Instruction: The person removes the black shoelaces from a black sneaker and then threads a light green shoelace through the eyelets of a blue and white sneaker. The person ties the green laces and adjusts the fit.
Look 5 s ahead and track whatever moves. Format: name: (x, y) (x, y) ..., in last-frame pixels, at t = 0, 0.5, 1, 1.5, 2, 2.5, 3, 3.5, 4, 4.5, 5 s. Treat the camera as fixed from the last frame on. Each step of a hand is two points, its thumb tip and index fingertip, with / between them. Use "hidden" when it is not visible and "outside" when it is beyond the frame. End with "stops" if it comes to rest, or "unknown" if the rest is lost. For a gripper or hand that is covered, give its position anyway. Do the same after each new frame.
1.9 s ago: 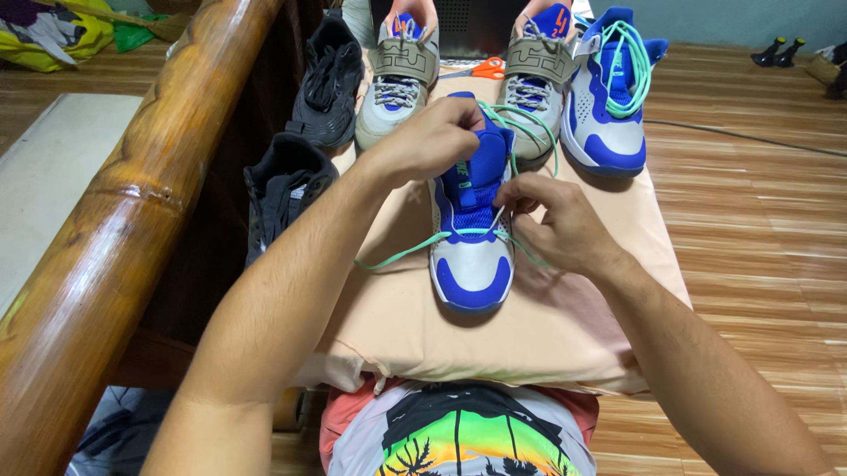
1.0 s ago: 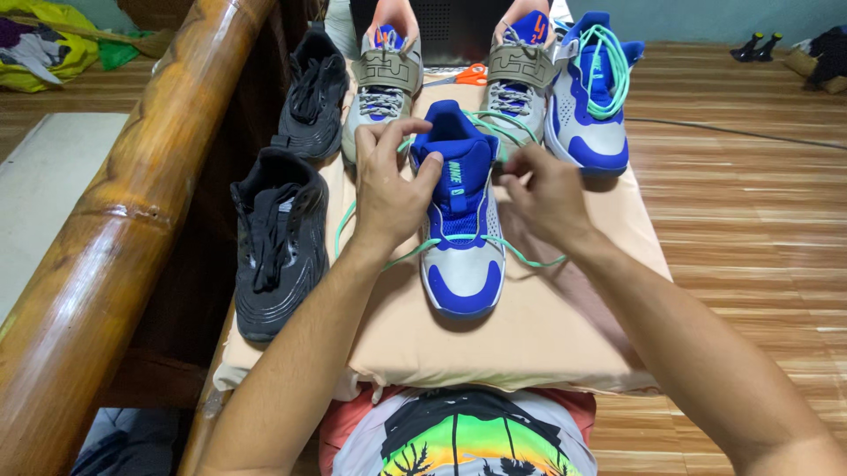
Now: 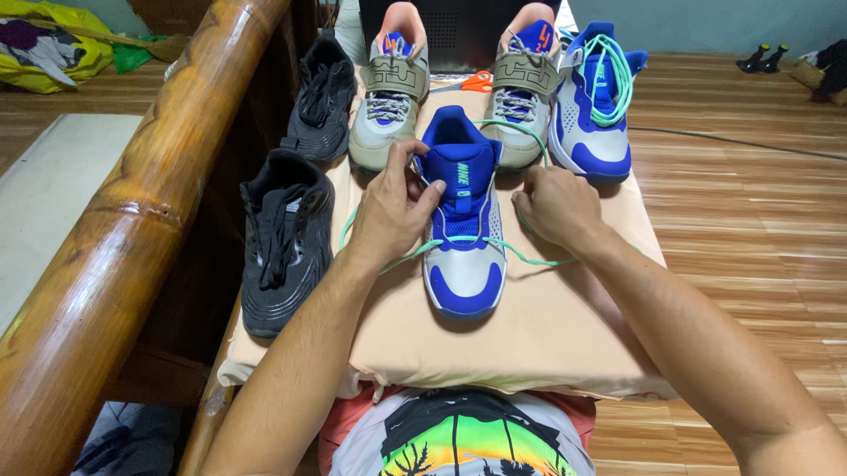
blue and white sneaker: (461, 217) (465, 238) (467, 251) (467, 256) (463, 254) stops
light green shoelace: (466, 239) (471, 261) (482, 278) (468, 283) (459, 280) (451, 274) (459, 274) stops
left hand: (438, 186)/(422, 150) (421, 200)/(423, 161) (463, 268)/(420, 251) (455, 278)/(434, 273) (448, 277)/(431, 266) (446, 270)/(432, 261) (411, 253)/(413, 259) (378, 241)/(380, 229) (401, 260)/(403, 262) (325, 234)/(316, 219) (419, 263)/(421, 260)
right hand: (517, 192)/(530, 188) (535, 195)/(541, 180) (562, 218)/(561, 215) (471, 270)/(470, 257) (460, 268)/(463, 264) (454, 266)/(457, 258) (483, 266)/(471, 247) (495, 271)/(471, 247) (497, 271)/(473, 246) (500, 269)/(476, 249) (499, 261)/(472, 247)

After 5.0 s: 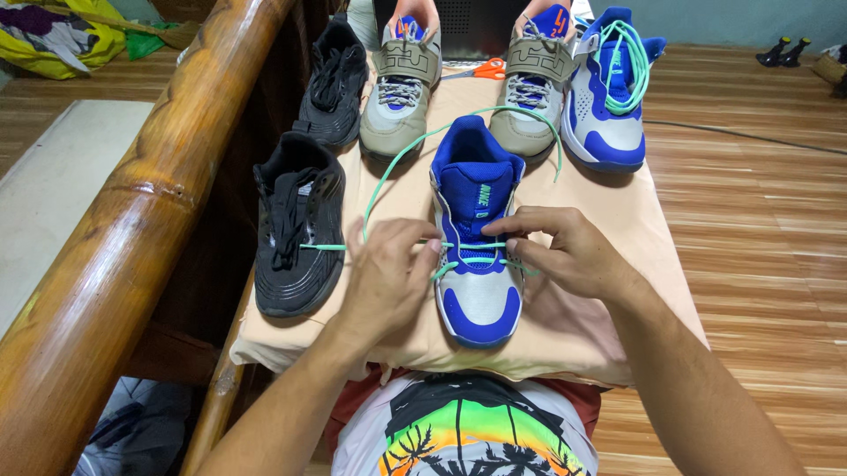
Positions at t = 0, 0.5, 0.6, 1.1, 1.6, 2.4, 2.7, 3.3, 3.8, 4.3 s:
left hand: (433, 244)/(434, 242) (382, 224)/(377, 219) (370, 219)/(363, 214) (443, 253)/(435, 254) (392, 238)/(380, 236) (402, 215)/(402, 225) (364, 197)/(361, 205) (367, 205)/(355, 188) (443, 247)/(439, 240) (412, 240)/(404, 239)
right hand: (513, 244)/(486, 229) (517, 247)/(492, 230) (518, 248)/(493, 230) (515, 252)/(488, 228) (522, 243)/(497, 211) (515, 238)/(494, 217) (531, 243)/(511, 209) (542, 233)/(527, 208) (517, 219)/(500, 202) (511, 246)/(492, 208)

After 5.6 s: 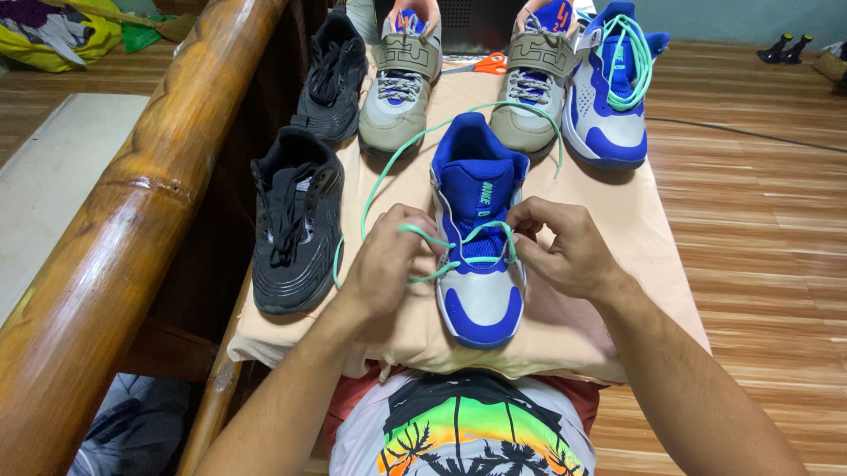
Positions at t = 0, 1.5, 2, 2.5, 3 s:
left hand: (416, 222)/(434, 235) (427, 238)/(423, 240) (436, 241)/(433, 245) stops
right hand: (512, 237)/(509, 228) (490, 254)/(498, 246) (490, 249)/(492, 244) (503, 251)/(499, 245) (506, 260)/(494, 242)

